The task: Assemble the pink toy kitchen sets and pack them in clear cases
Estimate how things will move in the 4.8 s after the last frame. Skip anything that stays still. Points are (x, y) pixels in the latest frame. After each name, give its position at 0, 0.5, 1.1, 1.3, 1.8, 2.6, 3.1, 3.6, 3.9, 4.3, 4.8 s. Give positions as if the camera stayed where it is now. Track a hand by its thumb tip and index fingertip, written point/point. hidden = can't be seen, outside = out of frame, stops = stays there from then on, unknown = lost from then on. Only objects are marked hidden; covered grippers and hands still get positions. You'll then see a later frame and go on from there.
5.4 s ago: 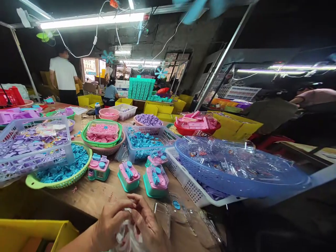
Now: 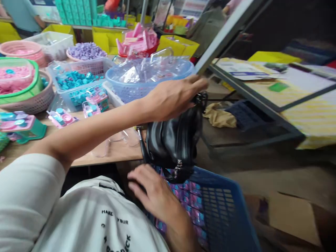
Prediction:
pink and teal toy kitchen set: (63, 119) (63, 119) (59, 126) (64, 123) (74, 138) (77, 142) (76, 142) (75, 144) stops
clear plastic case cover: (101, 148) (101, 148) (92, 161) (91, 159) (84, 147) (76, 138) (75, 139) (73, 140) (72, 140) stops
black leather bag: (174, 140) (160, 131) stops
left hand: (182, 99)/(186, 91) (85, 131)/(75, 114) (60, 130)/(52, 116) (69, 133)/(41, 113) (75, 149)/(54, 129) (76, 152)/(62, 134) (75, 153)/(63, 135) (76, 153)/(64, 135) stops
right hand: (132, 182)/(128, 179) (126, 140)/(128, 128) (83, 167)/(84, 145) (82, 170)/(83, 142) (66, 162)/(46, 132) (66, 148)/(39, 132) (68, 150)/(41, 134) (67, 151)/(42, 136) (67, 153)/(42, 136) (67, 152)/(44, 138) (68, 152)/(44, 138)

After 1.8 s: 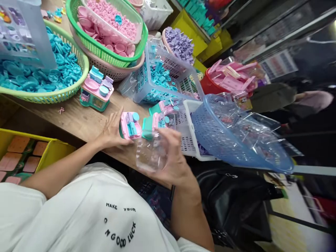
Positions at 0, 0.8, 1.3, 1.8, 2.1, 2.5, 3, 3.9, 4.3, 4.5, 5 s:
pink and teal toy kitchen set: (130, 126) (134, 134) (134, 134) (133, 136) (133, 136) (134, 136) (134, 138) stops
clear plastic case cover: (151, 151) (143, 134) (141, 134) (140, 135) (140, 135) (140, 135) (140, 136) stops
left hand: (132, 142)/(124, 107) (133, 146)/(128, 119) (131, 146)/(128, 119) (132, 147)/(129, 120) (132, 148)/(129, 121) (137, 149)/(130, 120) (136, 149)/(131, 122) stops
right hand: (138, 163)/(151, 127) (135, 142)/(126, 110) (134, 145)/(127, 115) (134, 146)/(124, 116) (133, 147)/(122, 115) (133, 146)/(123, 118) (134, 146)/(121, 118) (134, 148)/(125, 120) (134, 148)/(121, 120) (135, 149)/(122, 120) (133, 147)/(120, 122)

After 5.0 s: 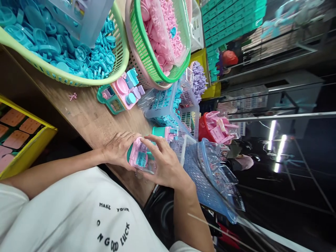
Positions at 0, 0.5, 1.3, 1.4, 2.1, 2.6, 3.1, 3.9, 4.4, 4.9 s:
pink and teal toy kitchen set: (138, 153) (137, 153) (149, 128) stops
pink and teal toy kitchen set: (121, 92) (121, 92) (126, 88) (124, 85) (128, 128) (136, 152) (138, 159) stops
clear plastic case cover: (146, 157) (145, 155) (160, 129) stops
clear plastic case cover: hidden hidden (147, 171) (141, 173) (139, 176) (160, 168) (152, 165) (148, 164) (146, 162) (146, 161)
left hand: (138, 169)/(142, 139) (137, 169)/(140, 138) (134, 111)/(141, 89) (130, 111)/(136, 80) (130, 148)/(135, 112) (134, 170)/(146, 134) (138, 177)/(145, 142) (140, 177)/(143, 144) stops
right hand: (138, 167)/(139, 138) (137, 166)/(134, 137) (142, 179)/(154, 168) (133, 182)/(151, 167) (132, 188)/(148, 162) (142, 170)/(170, 141) (136, 174)/(152, 145) (136, 174)/(152, 147) (135, 174)/(147, 142) (136, 173)/(148, 145)

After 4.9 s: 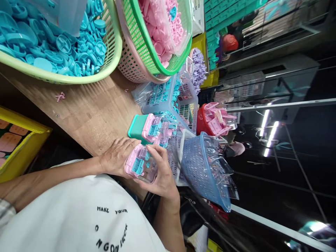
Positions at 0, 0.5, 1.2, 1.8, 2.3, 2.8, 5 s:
pink and teal toy kitchen set: (144, 128) (144, 128) (144, 128) (144, 128) (144, 128) (144, 128) (121, 214)
pink and teal toy kitchen set: (136, 161) (136, 161) (136, 160) (136, 161) (127, 119) hidden (139, 229)
clear plastic case cover: (156, 130) (156, 130) (156, 130) (156, 130) (156, 130) (156, 130) (123, 216)
clear plastic case cover: (144, 165) (145, 164) (144, 165) (144, 165) (130, 114) hidden (140, 229)
left hand: (138, 177)/(142, 145) (136, 176)/(142, 145) (136, 177)/(141, 145) (136, 177)/(141, 147) (131, 141)/(128, 98) unknown
right hand: (134, 176)/(146, 148) (136, 177)/(141, 145) (133, 177)/(142, 146) (135, 177)/(140, 143) (124, 162)/(135, 145) (159, 164)/(163, 158) (121, 215)/(120, 222)

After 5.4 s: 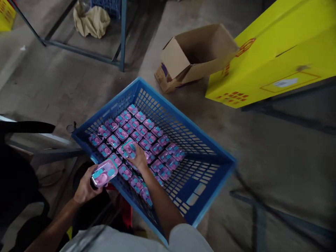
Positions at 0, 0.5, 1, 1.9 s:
pink and teal toy kitchen set: (128, 149) (131, 120) (120, 117) (122, 115)
pink and teal toy kitchen set: (104, 174) (106, 171) (116, 157) (133, 137)
clear plastic case cover: (128, 148) (132, 118) (120, 116) (122, 114)
clear plastic case cover: (104, 173) (105, 172) (116, 158) (133, 137)
right hand: (128, 157)/(135, 144) (130, 127)/(136, 113) (118, 122)/(122, 112) (132, 144)/(136, 132)

